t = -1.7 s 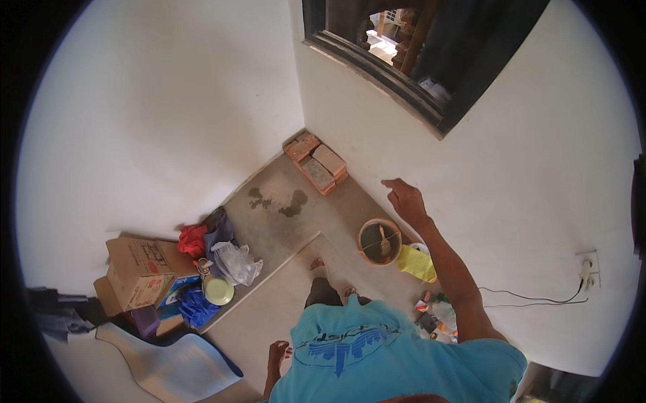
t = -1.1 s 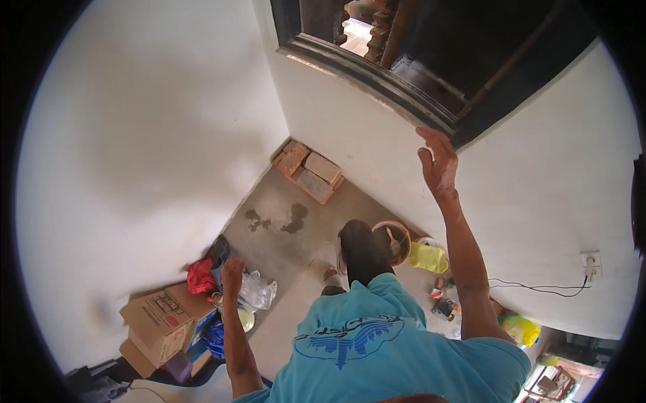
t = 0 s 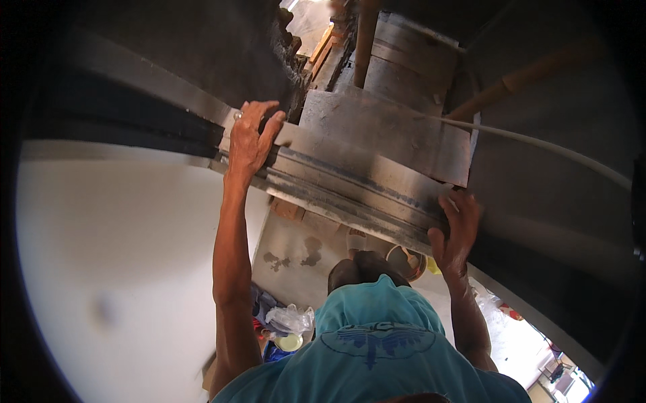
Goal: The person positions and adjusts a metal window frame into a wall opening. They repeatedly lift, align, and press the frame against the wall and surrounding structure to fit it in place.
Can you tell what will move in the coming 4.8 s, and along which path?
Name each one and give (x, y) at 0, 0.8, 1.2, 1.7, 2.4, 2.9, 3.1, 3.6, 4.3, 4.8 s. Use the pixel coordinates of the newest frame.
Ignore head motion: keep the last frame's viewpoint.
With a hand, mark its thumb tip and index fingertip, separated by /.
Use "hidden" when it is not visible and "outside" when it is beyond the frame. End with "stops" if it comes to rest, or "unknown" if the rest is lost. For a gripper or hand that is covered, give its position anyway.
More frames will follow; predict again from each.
right hand: (433, 226)/(444, 200) (426, 228)/(441, 203) (424, 230)/(440, 205) (427, 227)/(441, 202) (427, 226)/(440, 201) (442, 220)/(447, 199) (447, 225)/(436, 194) outside outside (489, 270)/(466, 248)

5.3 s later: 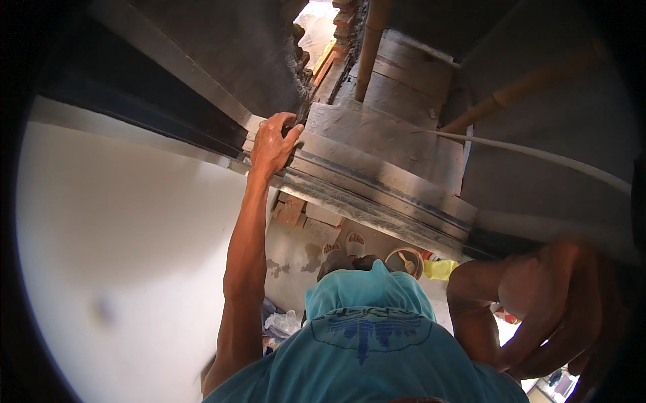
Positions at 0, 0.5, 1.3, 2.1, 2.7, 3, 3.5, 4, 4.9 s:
right hand: (579, 354)/(569, 362) (555, 373)/(547, 386) (425, 209)/(436, 187) stops

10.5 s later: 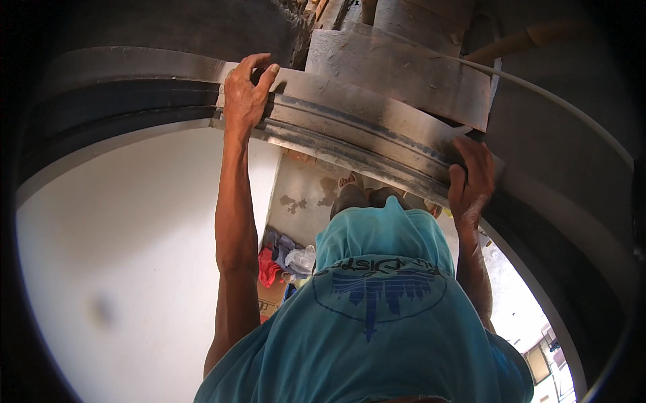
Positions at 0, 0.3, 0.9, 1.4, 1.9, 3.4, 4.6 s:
left hand: (275, 65)/(268, 57) (276, 65)/(268, 56) (277, 65)/(270, 54) (271, 63)/(263, 53) (272, 64)/(265, 54) (282, 60)/(278, 54) (289, 56)/(284, 48)
right hand: (458, 165)/(458, 141) (459, 164)/(458, 142) (461, 164)/(459, 143) (462, 159)/(459, 138) (462, 163)/(459, 139) (468, 150)/(469, 132) (469, 138)/(473, 122)

